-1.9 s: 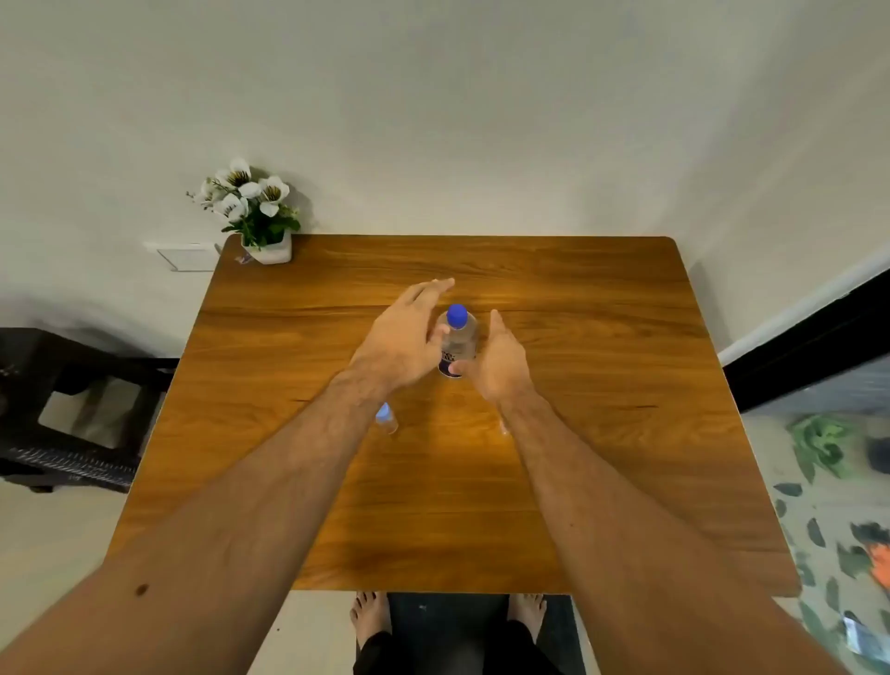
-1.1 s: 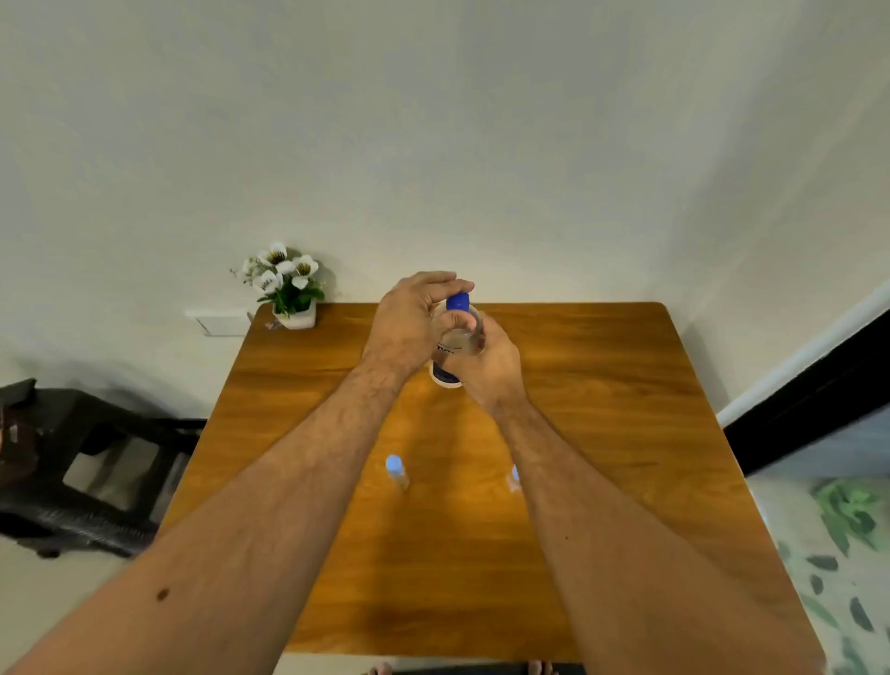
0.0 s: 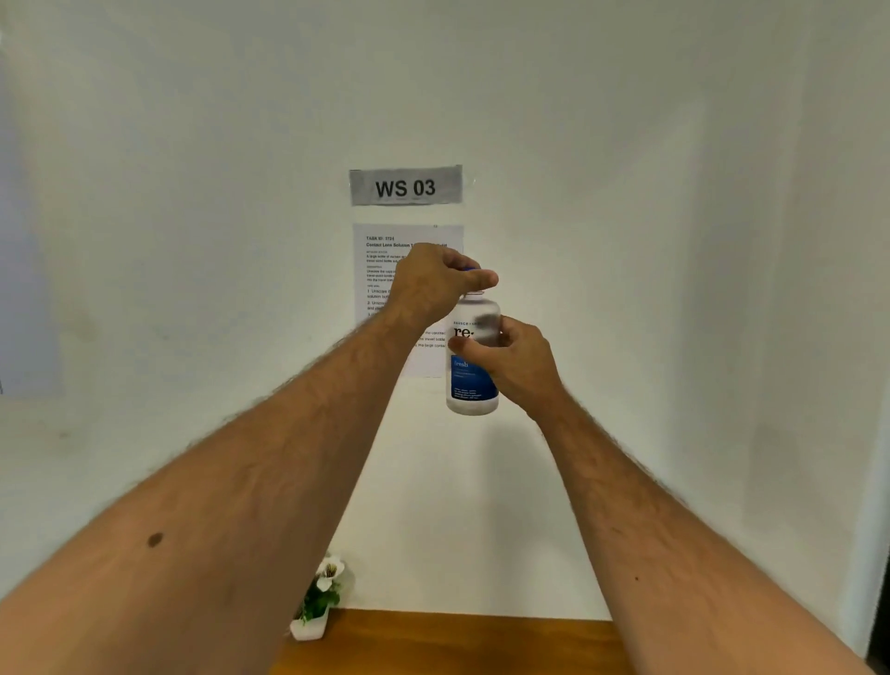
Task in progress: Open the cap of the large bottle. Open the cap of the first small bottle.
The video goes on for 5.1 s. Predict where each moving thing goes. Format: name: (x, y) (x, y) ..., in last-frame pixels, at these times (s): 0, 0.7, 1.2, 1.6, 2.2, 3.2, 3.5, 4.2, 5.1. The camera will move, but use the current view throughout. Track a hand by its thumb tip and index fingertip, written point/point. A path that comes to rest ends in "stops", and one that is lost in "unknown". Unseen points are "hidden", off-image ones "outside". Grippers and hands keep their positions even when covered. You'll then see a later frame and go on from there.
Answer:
large clear bottle with blue label: (474, 353) (490, 354) (490, 359) (492, 366) (489, 404) (464, 650) outside outside outside
dark blue bottle cap: (474, 277) (490, 275) (488, 282) (490, 287) (430, 341) (401, 664) outside outside outside
left hand: (496, 274)/(478, 272) (505, 278)/(502, 273) (500, 285)/(501, 275) (504, 294)/(502, 284) (443, 351)/(426, 335) outside/(402, 652) outside outside outside
right hand: (456, 338)/(472, 326) (469, 339)/(487, 326) (469, 344)/(489, 328) (472, 350)/(491, 333) (470, 400)/(493, 379) outside/(477, 633) outside/(482, 674) outside outside

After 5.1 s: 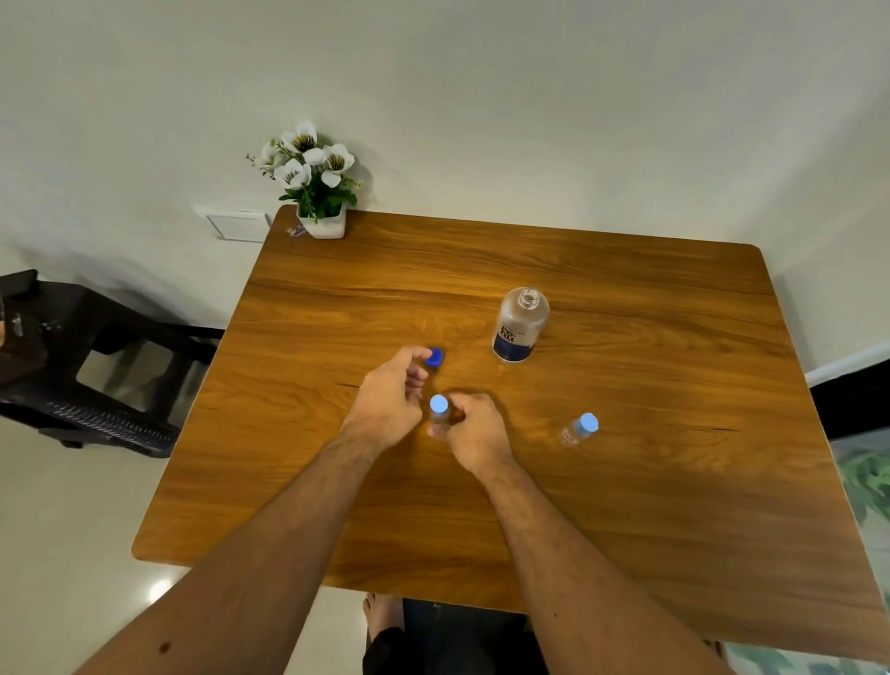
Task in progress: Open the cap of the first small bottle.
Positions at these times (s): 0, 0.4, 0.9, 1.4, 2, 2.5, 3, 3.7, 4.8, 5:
small clear bottle: (439, 420) (450, 370) (499, 96) hidden hidden hidden hidden hidden hidden outside
small light blue cap: (439, 404) (450, 351) (510, 8) hidden hidden hidden hidden hidden hidden outside
left hand: (411, 397)/(427, 351) (462, 363)/(462, 336) outside unknown
right hand: (433, 428)/(446, 389) (443, 376)/(438, 360) (485, 108)/(490, 73) unknown

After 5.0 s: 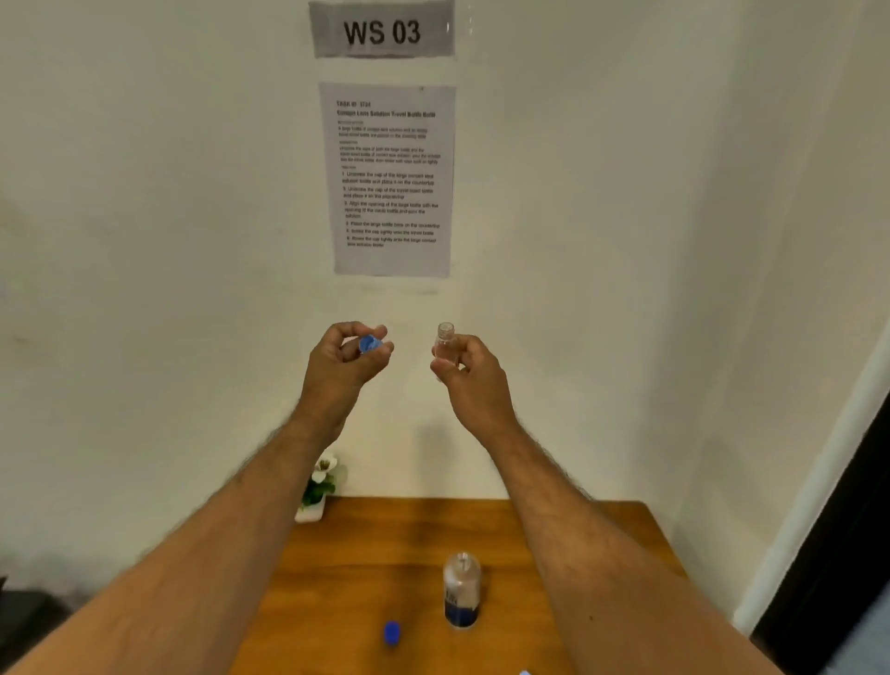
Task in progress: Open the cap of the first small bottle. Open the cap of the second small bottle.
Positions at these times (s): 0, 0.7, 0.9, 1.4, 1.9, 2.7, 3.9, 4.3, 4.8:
small clear bottle: (445, 349) (412, 607) (406, 666) outside stops
small light blue cap: (369, 344) (349, 601) (344, 666) outside stops
small clear bottle: hidden outside outside outside outside outside (497, 355) (503, 315) (505, 325)
small light blue cap: hidden outside outside outside outside outside (504, 317) (509, 274) (512, 284)
left hand: (385, 355)/(374, 339) (358, 615)/(351, 593) outside/(349, 661) outside outside/(333, 626) outside/(532, 660) (501, 314)/(523, 306) (528, 287)/(511, 269) (514, 276)/(525, 263)
right hand: (434, 363)/(442, 346) (398, 629)/(405, 599) outside/(400, 653) outside/(402, 674) (440, 669)/(430, 627) outside (491, 364)/(481, 358) (497, 330)/(491, 325) (495, 336)/(493, 328)

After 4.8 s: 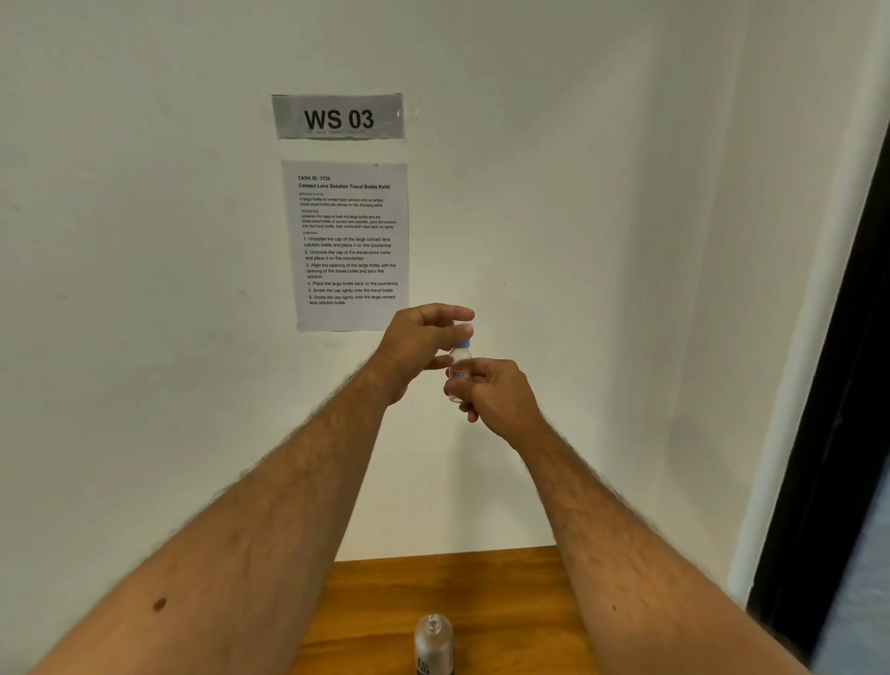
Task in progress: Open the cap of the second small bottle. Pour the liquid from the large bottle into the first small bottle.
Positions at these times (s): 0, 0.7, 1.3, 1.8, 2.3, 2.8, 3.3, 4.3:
small clear bottle: (459, 376) (463, 366) (476, 357) (496, 439) (503, 581) outside outside outside
small light blue cap: (462, 338) (466, 321) (448, 312) (442, 427) (458, 572) outside outside outside
left hand: (465, 330)/(473, 318) (475, 325)/(475, 309) (458, 323)/(450, 306) (448, 434)/(448, 413) (472, 591)/(466, 570) outside outside outside
right hand: (451, 385)/(449, 378) (458, 377)/(455, 368) (465, 376)/(467, 364) (488, 449)/(492, 430) (494, 605)/(501, 586) outside outside (440, 665)/(460, 613)

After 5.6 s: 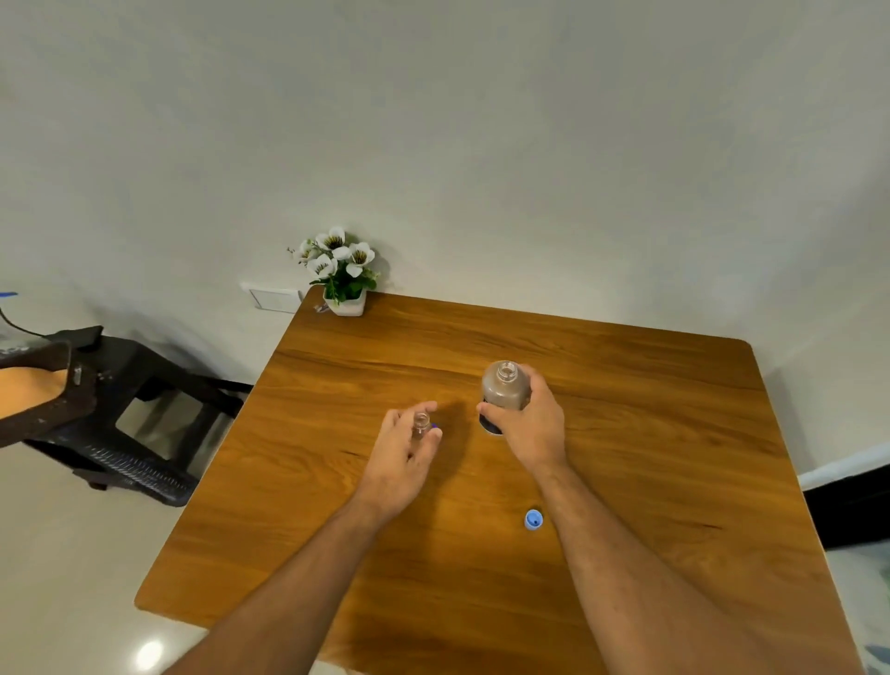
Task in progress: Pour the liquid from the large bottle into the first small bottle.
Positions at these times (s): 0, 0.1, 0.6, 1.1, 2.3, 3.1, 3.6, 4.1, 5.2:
large clear bottle with blue label: (502, 395) (501, 390) (512, 383) (511, 374) (533, 352) (532, 356) (532, 361) (528, 364) (521, 368)
small clear bottle: (420, 427) (418, 415) (440, 351) (432, 343) (437, 354) (437, 360) (434, 368) (434, 371) (424, 379)
left hand: (436, 428)/(437, 403) (435, 411)/(438, 385) (478, 350)/(468, 335) (475, 337)/(464, 337) (478, 354)/(466, 350) (476, 360)/(464, 357) (471, 371)/(463, 361) (470, 372)/(458, 370) (461, 381)/(455, 372)
right hand: (476, 406)/(513, 366) (475, 399)/(512, 351) (478, 406)/(498, 314) (473, 389)/(500, 317) (502, 389)/(493, 309) (505, 392)/(490, 315) (504, 399)/(486, 321) (500, 405)/(481, 324) (497, 409)/(475, 327)

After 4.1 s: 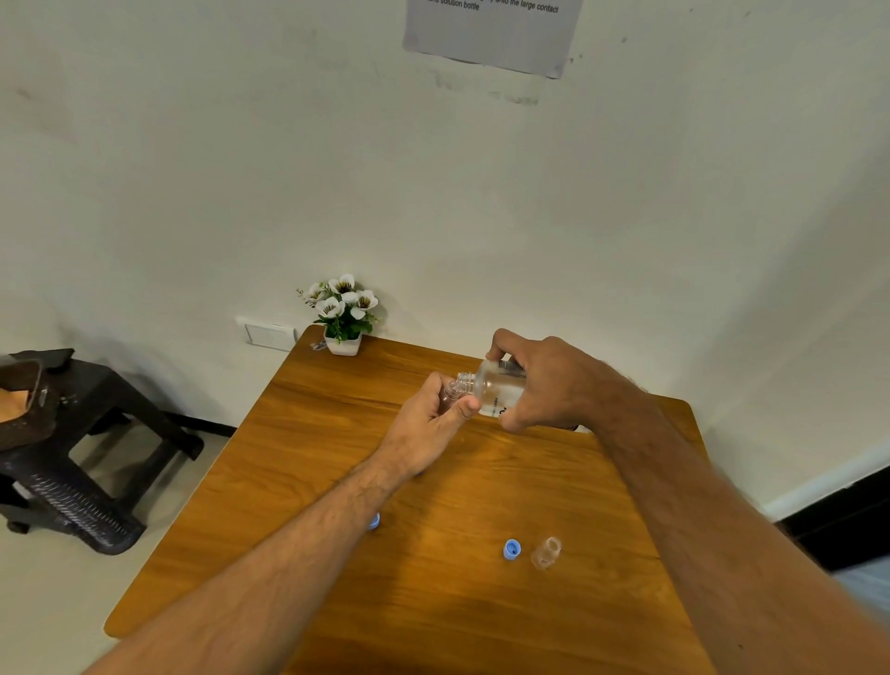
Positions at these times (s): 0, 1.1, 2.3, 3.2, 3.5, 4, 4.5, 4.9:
large clear bottle with blue label: (526, 392) (521, 395) (523, 397) (523, 399) (523, 399) (524, 402) (527, 407) (523, 416)
right hand: (503, 425)/(489, 360) (500, 427)/(484, 362) (500, 430)/(484, 366) (500, 432)/(485, 367) (499, 432)/(485, 368) (501, 435)/(487, 369) (503, 437)/(490, 373) (497, 445)/(492, 382)

